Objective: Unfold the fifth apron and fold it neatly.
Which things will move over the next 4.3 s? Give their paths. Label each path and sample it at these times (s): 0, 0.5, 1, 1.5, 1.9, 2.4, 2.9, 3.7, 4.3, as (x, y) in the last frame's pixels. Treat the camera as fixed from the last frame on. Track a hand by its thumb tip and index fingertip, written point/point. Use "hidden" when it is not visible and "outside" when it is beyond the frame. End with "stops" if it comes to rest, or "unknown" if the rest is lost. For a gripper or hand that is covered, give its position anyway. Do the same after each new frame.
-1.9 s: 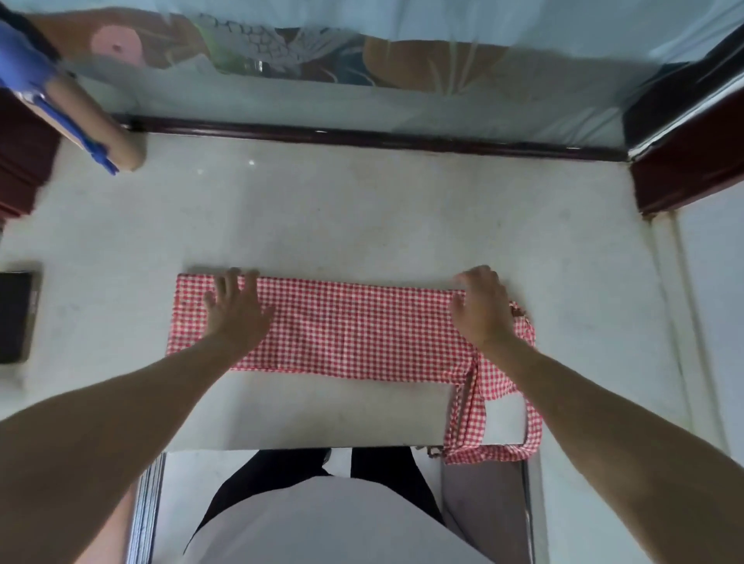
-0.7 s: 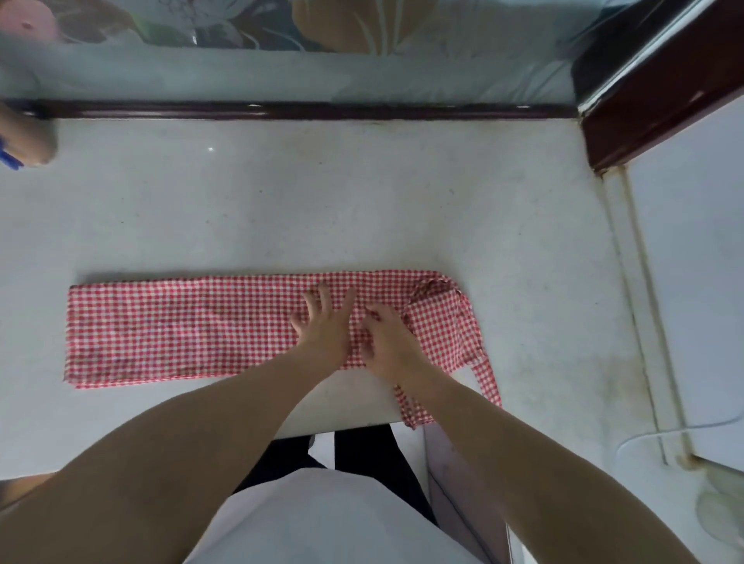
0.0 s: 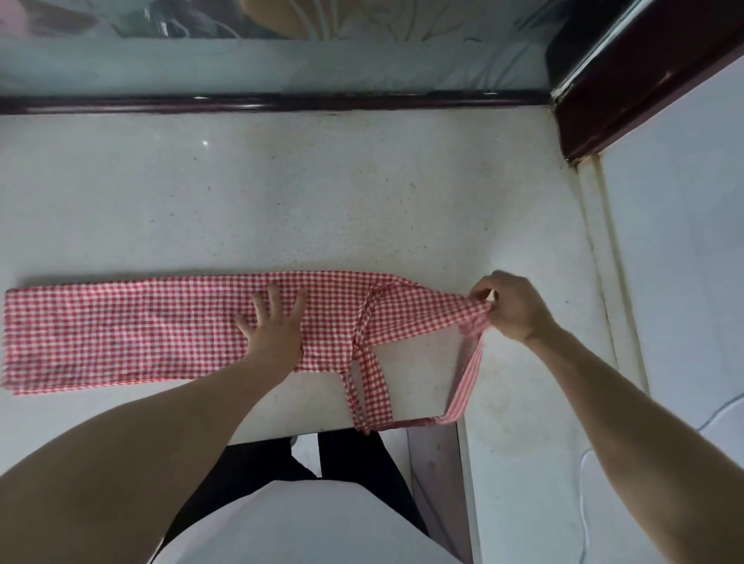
red and white checkered apron: (250, 323) (260, 324) (262, 321) (285, 320) (285, 321) (280, 322) (270, 319) (277, 319) (267, 323)
left hand: (289, 334)/(302, 285) (294, 337)/(300, 283) (342, 331)/(345, 285) (341, 331)/(344, 285) (345, 335)/(346, 286) (357, 335)/(350, 285) (334, 352)/(351, 304) (358, 330)/(354, 291) (229, 324)/(233, 296)
right hand: (475, 309)/(472, 297) (519, 296)/(516, 282) (466, 319)/(465, 311) (593, 270)/(596, 270) (581, 275)/(574, 271) (555, 283)/(592, 266) (449, 299)/(447, 273) (467, 315)/(484, 285) (336, 330)/(338, 328)

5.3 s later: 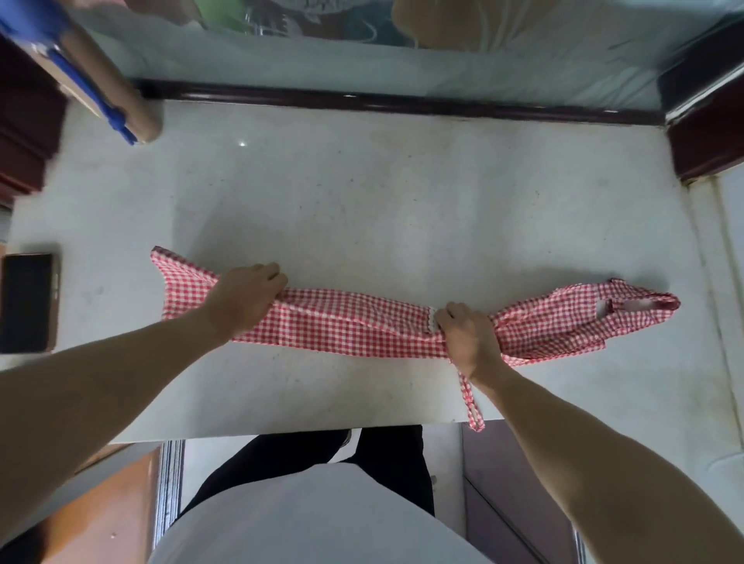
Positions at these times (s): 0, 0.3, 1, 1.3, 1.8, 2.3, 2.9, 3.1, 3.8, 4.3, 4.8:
red and white checkered apron: (378, 327) (379, 337) (387, 350) (382, 348) (344, 336) (355, 335) (358, 336) (367, 335) (379, 332) (388, 330) (386, 330)
left hand: (254, 305)/(266, 296) (244, 349)/(249, 329) (274, 344)/(236, 325) (280, 337)/(243, 308) (397, 345)/(388, 325) (414, 332)/(388, 324) (413, 335)/(381, 319) (435, 333)/(427, 298) (505, 338)/(491, 322) (492, 345)/(500, 336) (513, 337)/(480, 337)
right hand: (455, 327)/(448, 331) (448, 337)/(444, 336) (436, 373)/(449, 358) (434, 370)/(436, 349) (464, 353)/(454, 327) (566, 340)/(564, 343) (577, 356)/(583, 340) (538, 349)/(539, 320) (537, 332)/(564, 341) (536, 353)/(536, 307) (582, 335)/(580, 323)

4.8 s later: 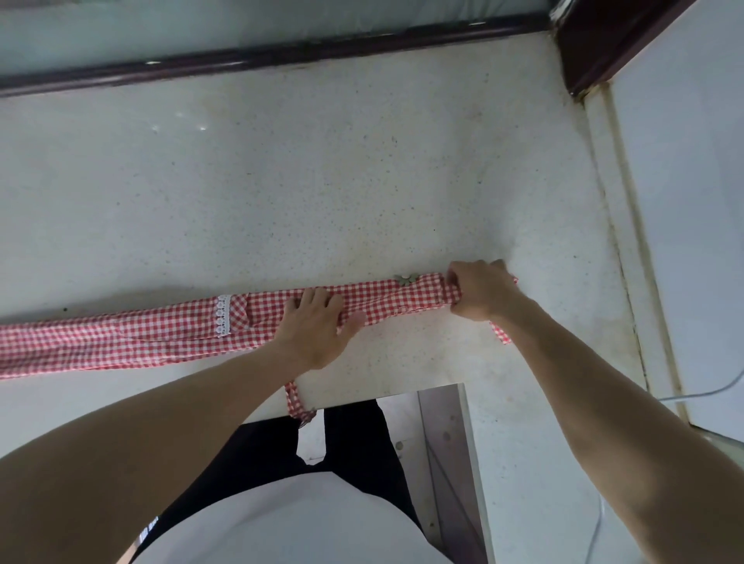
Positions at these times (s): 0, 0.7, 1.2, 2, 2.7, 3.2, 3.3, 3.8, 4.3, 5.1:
red and white checkered apron: (203, 329) (226, 324) (229, 321) (234, 318) (240, 317) (240, 323) (242, 323) (249, 322) (215, 327) (186, 332)
left hand: (356, 314)/(334, 317) (426, 313)/(440, 279) (424, 330)/(439, 285) (427, 328)/(437, 286) (430, 327)/(435, 284) (458, 307)/(438, 280) (470, 291)/(456, 272) (472, 297)/(458, 281) (392, 263)/(414, 300) (323, 307)/(330, 275)
right hand: (454, 297)/(451, 285) (523, 277)/(511, 282) (492, 258)/(494, 253) (453, 252)/(465, 236) (477, 304)/(479, 302) (472, 304)/(508, 318) (464, 312)/(513, 323) (486, 284)/(491, 283) (375, 320)/(386, 302) (393, 325)/(386, 297)

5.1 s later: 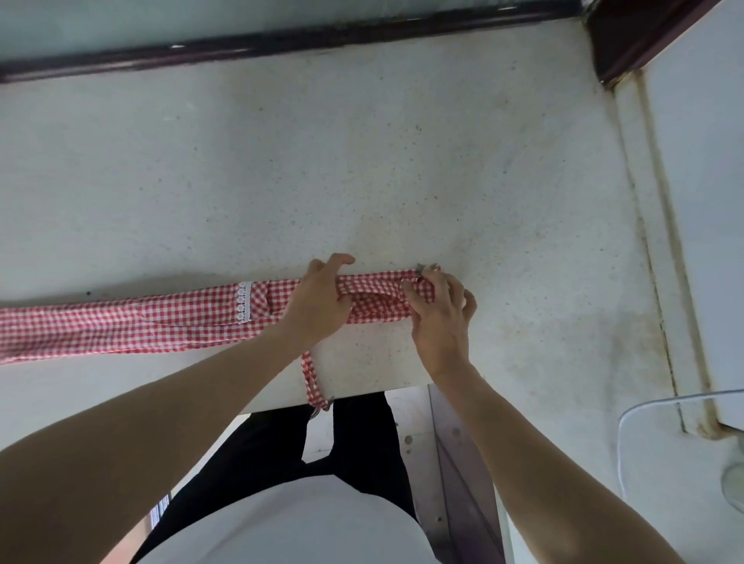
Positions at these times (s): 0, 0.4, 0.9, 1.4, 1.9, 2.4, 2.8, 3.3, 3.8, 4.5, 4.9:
red and white checkered apron: (209, 317) (208, 317) (207, 318) (199, 320) (172, 325) (158, 325) (151, 327) (137, 329) (119, 332) (172, 328) (209, 322)
left hand: (345, 295)/(353, 263) (385, 311)/(379, 274) (374, 298)/(372, 295) (370, 302)/(369, 298) (318, 282)/(324, 272) (299, 302)/(300, 300) (277, 296)/(265, 298) (246, 300)/(243, 294) (220, 308)/(210, 301) (288, 311)/(284, 315) (320, 317)/(329, 317)
right hand: (414, 315)/(408, 287) (407, 304)/(407, 283) (432, 276)/(433, 286) (379, 283)/(395, 286) (338, 281)/(354, 285) (325, 290)/(329, 277) (319, 299)/(343, 296) (281, 318)/(316, 306) (258, 325)/(313, 304) (305, 313)/(326, 292) (298, 317)/(324, 286)

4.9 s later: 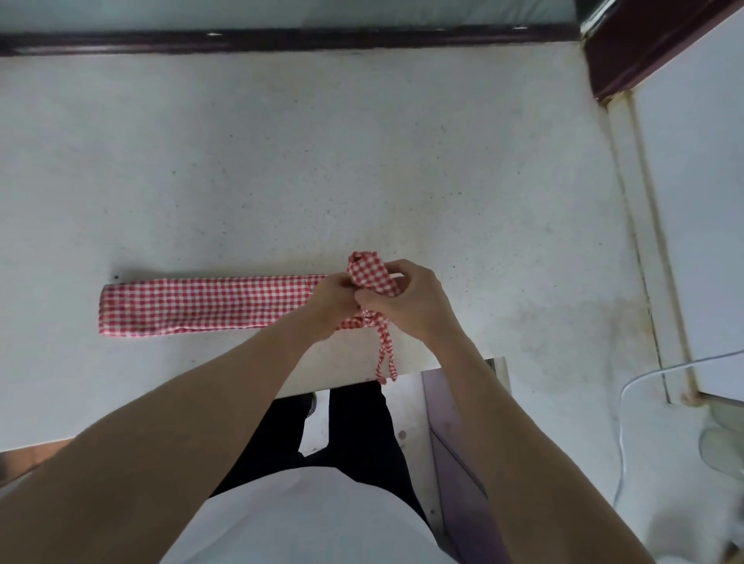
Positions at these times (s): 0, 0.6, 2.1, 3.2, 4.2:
red and white checkered apron: (262, 302) (246, 303) (253, 303) (240, 367) (408, 187)
left hand: (364, 300)/(372, 300) (339, 286)/(336, 283) (325, 302)/(314, 288) (264, 348)/(254, 319) (414, 159)/(403, 164)
right hand: (357, 295)/(375, 268) (364, 288)/(381, 273) (342, 299)/(357, 293) (265, 334)/(295, 314) (413, 141)/(430, 121)

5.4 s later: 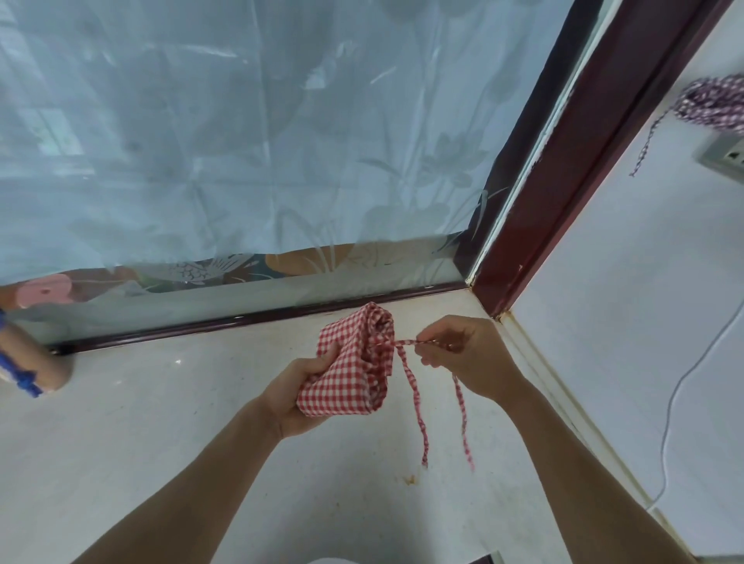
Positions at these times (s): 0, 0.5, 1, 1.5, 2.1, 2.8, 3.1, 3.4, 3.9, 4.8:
red and white checkered apron: (355, 364) (345, 355) (373, 356) (387, 379) (393, 395) (359, 449) (361, 444) (364, 436) (362, 447) (363, 444)
left hand: (349, 361)/(370, 362) (336, 350)/(358, 347) (368, 333)/(386, 352) (387, 354)/(364, 356) (382, 363)/(389, 359) (358, 426)/(360, 431) (362, 426)/(365, 426) (360, 427)/(365, 432) (355, 413)/(359, 421) (365, 414)/(366, 413)
right hand: (418, 345)/(417, 337) (386, 339)/(388, 341) (397, 355)/(403, 360) (401, 360)/(385, 363) (382, 382)/(383, 383) (360, 447)/(355, 445) (402, 425)/(414, 443) (445, 325)/(441, 327) (380, 417)/(378, 421) (364, 409)/(352, 425)

